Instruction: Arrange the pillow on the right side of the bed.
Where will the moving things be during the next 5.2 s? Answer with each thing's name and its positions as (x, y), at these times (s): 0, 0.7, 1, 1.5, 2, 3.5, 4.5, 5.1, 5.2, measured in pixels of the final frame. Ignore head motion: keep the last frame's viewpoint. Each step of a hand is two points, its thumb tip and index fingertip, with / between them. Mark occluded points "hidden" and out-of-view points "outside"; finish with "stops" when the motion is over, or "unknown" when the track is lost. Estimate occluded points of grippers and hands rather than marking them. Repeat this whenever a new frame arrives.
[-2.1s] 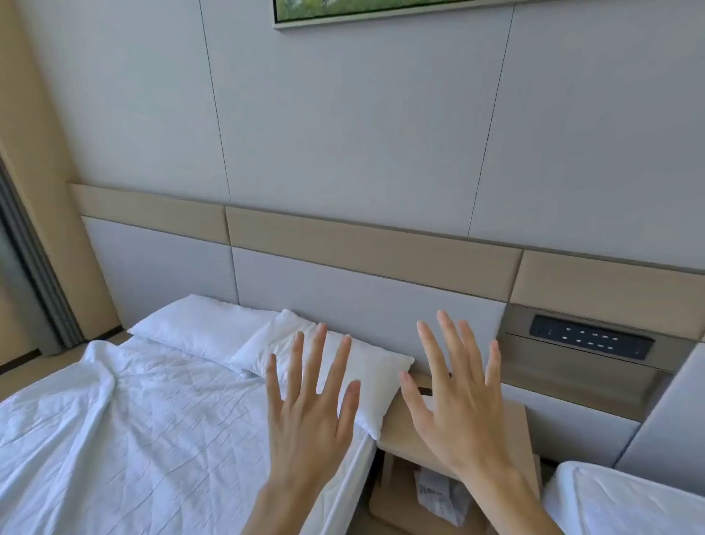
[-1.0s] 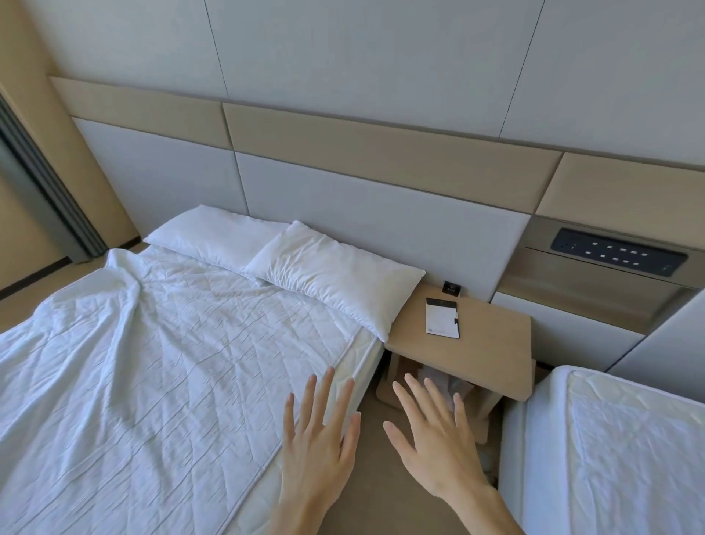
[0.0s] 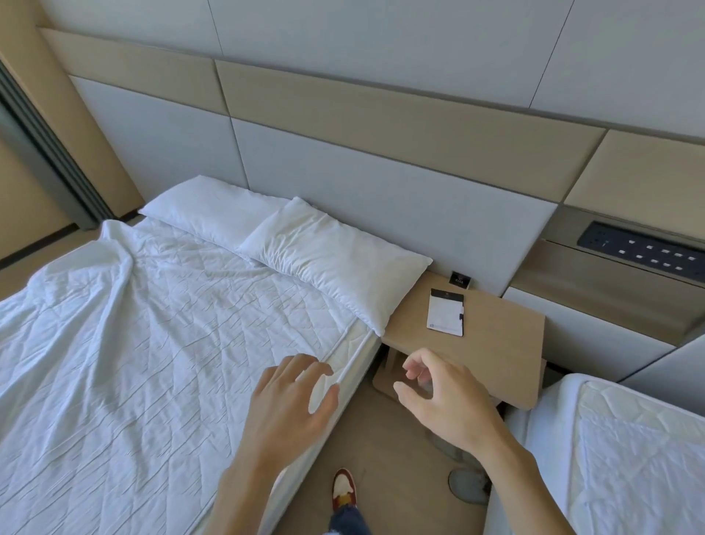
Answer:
white pillow: (337, 261) (337, 261) (337, 261) (337, 261) (337, 261) (355, 219) (407, 218) stops
left hand: (331, 384)/(331, 375) (327, 252)/(333, 245) (340, 222)/(346, 216) (349, 194)/(354, 191) (351, 225)/(351, 219) (326, 194)/(318, 188) (385, 194)/(382, 192) (364, 183)/(361, 182) (354, 184)/(354, 179)
right hand: (396, 384)/(404, 371) (399, 254)/(412, 238) (399, 228)/(411, 216) (398, 208)/(403, 204) (376, 229)/(381, 225) (381, 215)/(396, 217) (446, 216)/(452, 219) (455, 217)/(456, 220) (434, 213)/(441, 210)

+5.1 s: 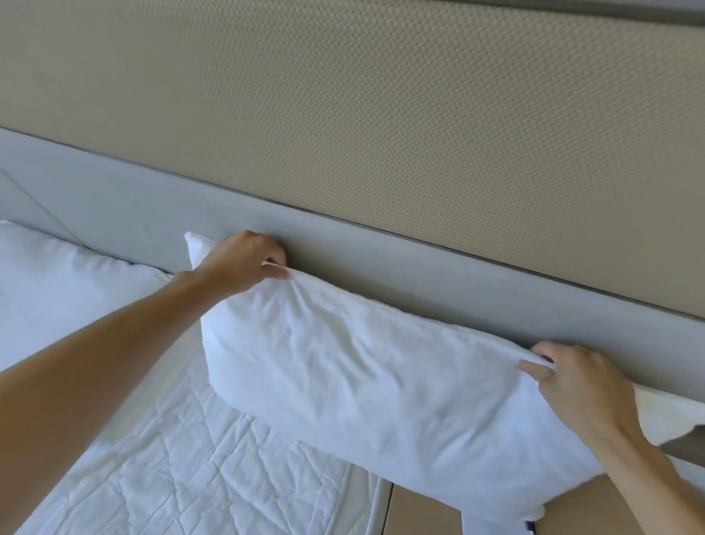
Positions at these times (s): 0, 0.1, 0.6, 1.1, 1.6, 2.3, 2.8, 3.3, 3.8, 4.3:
white pillow: (408, 397) (401, 394) (349, 375) (276, 351) (267, 338) (280, 333) (305, 350) (271, 355) (341, 376) (403, 389)
left hand: (287, 270)/(279, 266) (261, 274)/(261, 257) (219, 232)/(222, 235) (198, 243)/(184, 246) (223, 309)/(231, 294) (205, 375)/(192, 387) (201, 378)/(206, 381) (212, 237)/(217, 244) (223, 217)/(228, 226) (322, 282)/(328, 284)
right hand: (531, 363)/(536, 373) (479, 363)/(491, 343) (371, 298)/(379, 309) (201, 254)/(216, 233) (192, 242)/(213, 241) (190, 223)/(206, 226) (193, 236)/(215, 237) (280, 302)/(290, 286) (345, 306)/(352, 306) (463, 336)/(470, 343)

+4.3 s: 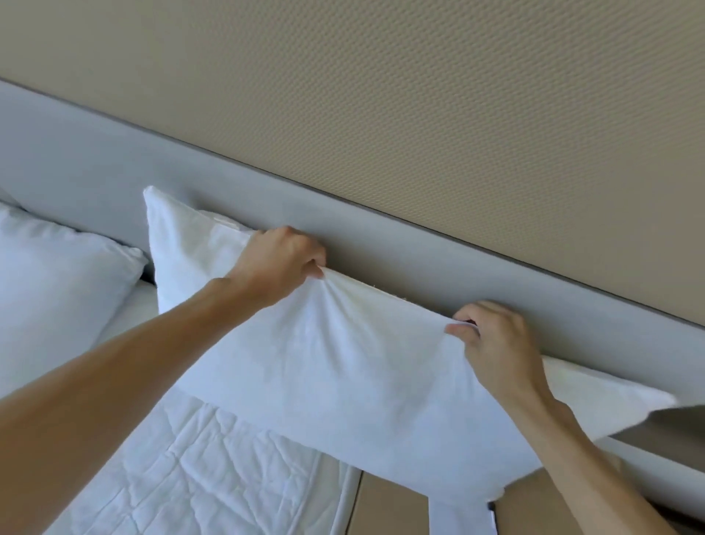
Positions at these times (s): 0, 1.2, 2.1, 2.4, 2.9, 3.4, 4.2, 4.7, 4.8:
white pillow: (391, 381) (432, 397) (407, 371) (403, 379) (403, 373) (370, 365) (366, 346) (365, 352) (365, 357)
left hand: (307, 263)/(314, 267) (466, 330)/(460, 330) (644, 371)/(627, 371) (643, 367)/(630, 370) (401, 408)/(419, 424) (333, 430)/(343, 429) (306, 365)/(322, 365) (281, 354)/(285, 351) (268, 376)/(276, 366)
right hand: (451, 327)/(459, 335) (649, 402)/(650, 407) (490, 485)/(490, 475) (518, 519)/(508, 513) (464, 470)/(466, 489) (372, 443)/(368, 437) (404, 405)/(388, 392) (417, 418)/(414, 412) (419, 453)/(416, 436)

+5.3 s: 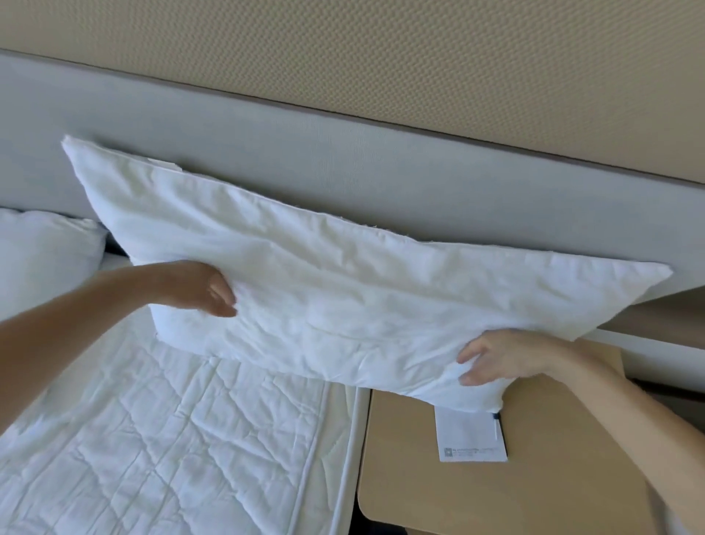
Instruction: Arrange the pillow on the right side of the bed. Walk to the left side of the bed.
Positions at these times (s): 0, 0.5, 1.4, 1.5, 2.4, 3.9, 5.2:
white pillow: (352, 300) (367, 304) (376, 307) (375, 303) hidden hidden hidden
left hand: (231, 315)/(233, 308) (284, 228)/(281, 210) (226, 173)/(230, 172) (260, 174)/(265, 161) unknown
right hand: (459, 382)/(456, 363) (486, 273)/(502, 267) (575, 264)/(581, 261) (588, 272)/(599, 250) unknown

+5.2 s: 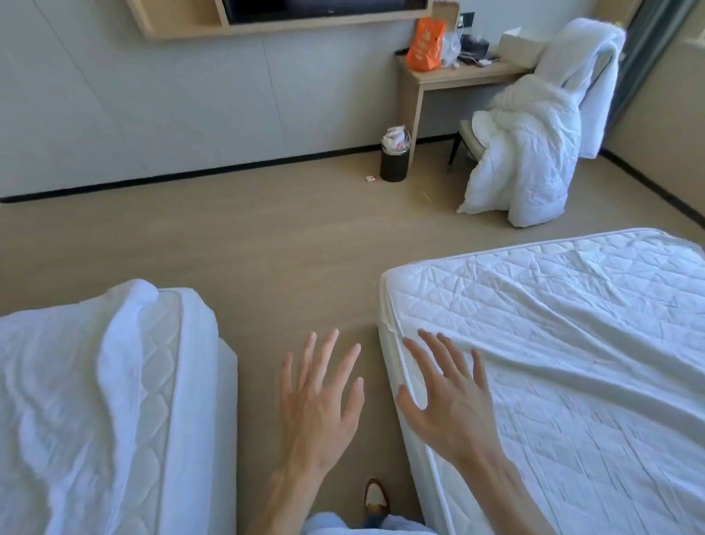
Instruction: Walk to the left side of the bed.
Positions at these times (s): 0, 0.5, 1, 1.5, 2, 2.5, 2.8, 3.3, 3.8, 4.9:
left hand: (356, 378)/(354, 347) (332, 245)/(329, 227) (320, 164)/(322, 153) (368, 117)/(373, 109) (435, 98)/(444, 91) (505, 81)/(516, 77) (547, 81)/(560, 78) (642, 78)/(656, 77) outside outside
right hand: (404, 386)/(408, 341) (363, 244)/(366, 220) (341, 159)/(350, 144) (381, 117)/(393, 109) (447, 96)/(462, 91) (513, 80)/(531, 78) (555, 82)/(574, 81) (652, 80)/(674, 81) outside outside

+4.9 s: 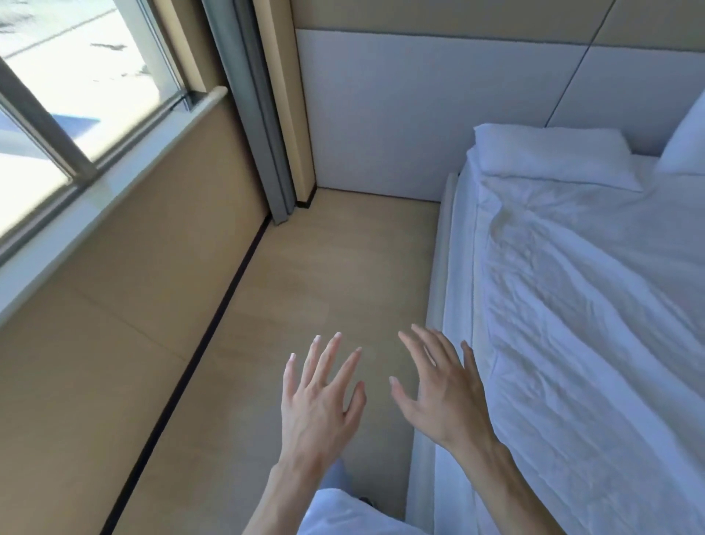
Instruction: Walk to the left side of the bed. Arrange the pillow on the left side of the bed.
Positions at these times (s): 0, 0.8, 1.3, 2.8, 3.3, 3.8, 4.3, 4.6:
white pillow: (556, 154) (556, 154) (556, 154) (556, 154) (548, 153) (545, 141) (561, 99) (553, 100)
left hand: (356, 390)/(356, 357) (393, 160)/(398, 148) (462, 101)/(466, 95) (523, 118)/(521, 117) (518, 133)/(511, 137) (526, 116)/(517, 118) (560, 70)/(547, 68) (546, 71)/(542, 72)
right hand: (394, 382)/(404, 338) (418, 158)/(433, 145) (483, 101)/(496, 95) (552, 120)/(557, 125) (549, 137)/(555, 141) (572, 132)/(577, 133) (623, 83)/(625, 76) (611, 84)/(614, 81)

